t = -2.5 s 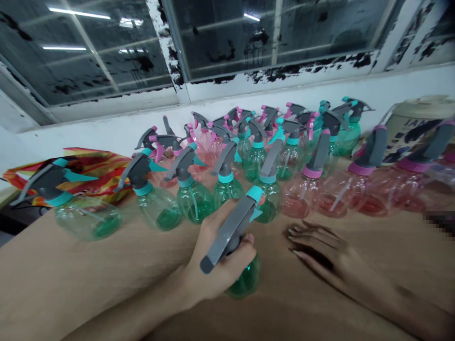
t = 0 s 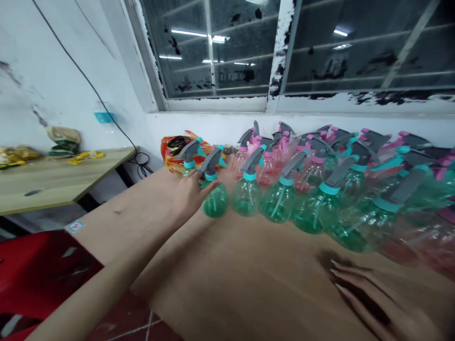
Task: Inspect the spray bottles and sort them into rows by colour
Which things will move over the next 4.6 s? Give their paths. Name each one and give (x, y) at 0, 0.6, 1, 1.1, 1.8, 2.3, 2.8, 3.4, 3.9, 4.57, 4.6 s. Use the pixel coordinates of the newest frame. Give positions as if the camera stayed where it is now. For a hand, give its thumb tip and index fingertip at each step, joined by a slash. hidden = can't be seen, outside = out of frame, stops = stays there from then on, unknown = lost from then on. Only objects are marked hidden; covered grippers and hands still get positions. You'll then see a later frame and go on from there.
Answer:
green spray bottle with grey trigger head: (214, 189) (216, 174) stops
green spray bottle with grey trigger head: (247, 188) (247, 188) (247, 188) (247, 188) (246, 199) (371, 278) (392, 290) (398, 289) (399, 283) (392, 276) (391, 276)
left hand: (218, 180)/(209, 179) (216, 173)/(209, 168) (246, 196)/(245, 190) (261, 202)/(259, 190) (257, 213)/(260, 200) (389, 331)/(435, 306) (378, 313)/(377, 253) (451, 296)/outside (436, 281)/outside (429, 269)/(454, 265) (429, 269)/(453, 265)
right hand: (351, 298)/(334, 274) (349, 298)/(333, 276) (352, 309)/(336, 281) (361, 317)/(344, 285) outside/(386, 311) outside/(435, 307) (444, 317)/(415, 289) (405, 304)/(380, 284) (414, 305)/(388, 283) (409, 300)/(388, 278) (408, 301)/(387, 278)

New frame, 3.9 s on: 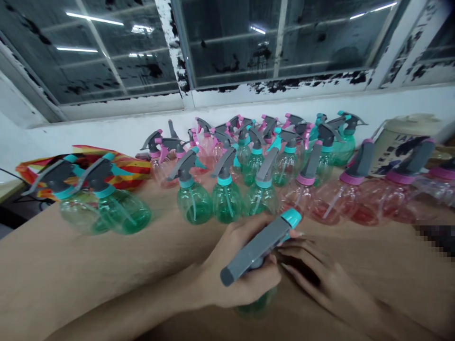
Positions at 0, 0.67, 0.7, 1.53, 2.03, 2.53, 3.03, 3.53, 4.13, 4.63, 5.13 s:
green spray bottle with grey trigger head: (256, 270) (253, 263) (253, 263) (254, 262) (254, 258) (252, 257) (254, 259) (254, 259) (254, 260) (254, 259) (254, 253)
left hand: (270, 261)/(297, 244) (269, 250)/(280, 241) (270, 250)/(279, 242) (267, 256)/(280, 238) (264, 252)/(279, 237) (269, 252)/(278, 238) (270, 250)/(279, 234) (271, 253)/(280, 233) (283, 250)/(283, 244) (274, 249)/(281, 232) (265, 246)/(277, 220)
right hand: (294, 269)/(278, 257) (293, 265)/(281, 251) (293, 265)/(281, 251) (293, 270)/(279, 246) stops

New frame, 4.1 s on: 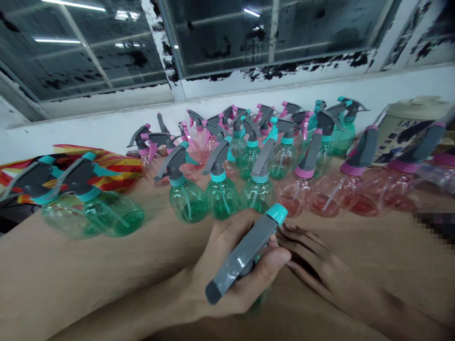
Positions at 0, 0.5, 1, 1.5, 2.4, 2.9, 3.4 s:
green spray bottle with grey trigger head: (248, 267) (249, 264) (250, 254) (236, 245) (237, 242) (235, 245) (235, 250)
left hand: (280, 253)/(280, 246) (271, 251)/(278, 233) (262, 247)/(274, 219) (252, 223)/(258, 220) (253, 228)/(254, 193) (249, 227)/(254, 218) (250, 224)/(247, 204)

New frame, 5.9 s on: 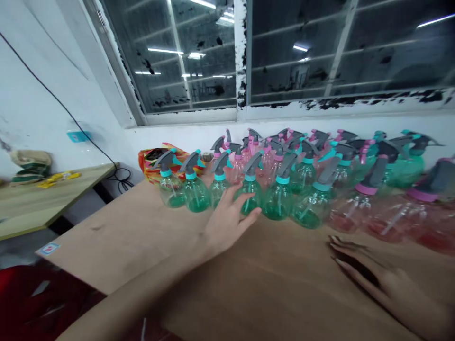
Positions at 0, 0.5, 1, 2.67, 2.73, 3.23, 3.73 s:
green spray bottle with grey trigger head: (250, 188) (249, 190) (273, 240) (285, 227) (285, 226) (290, 220) hidden
left hand: (256, 211)/(254, 196) (260, 198)/(260, 185) (283, 267)/(298, 235) (305, 206)/(305, 209) (305, 207)/(307, 207) (306, 207)/(315, 194) unknown

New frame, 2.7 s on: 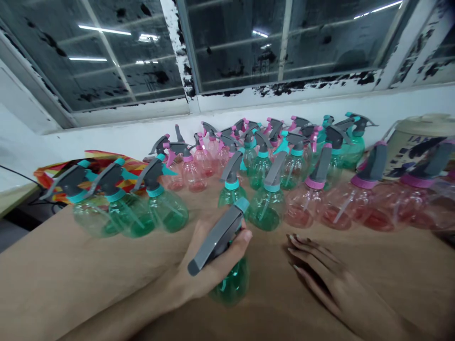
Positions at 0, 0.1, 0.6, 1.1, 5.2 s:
green spray bottle with grey trigger head: (227, 260) (227, 260) (232, 251) hidden (233, 253)
left hand: (247, 231)/(248, 232) (247, 232)/(251, 230) (247, 233)/(259, 211) unknown

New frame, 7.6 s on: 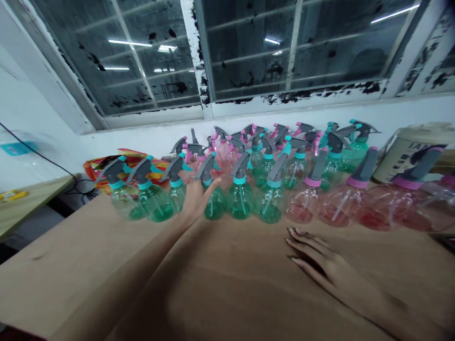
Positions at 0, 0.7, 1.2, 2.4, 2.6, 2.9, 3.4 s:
green spray bottle with grey trigger head: (240, 190) (240, 190) (238, 191) (250, 253) (255, 253) stops
left hand: (215, 179)/(213, 184) (228, 223)/(228, 202) (250, 199)/(248, 186) (272, 249)/(260, 194) (267, 235)/(277, 214) (267, 239)/(287, 221) (267, 233)/(282, 232)

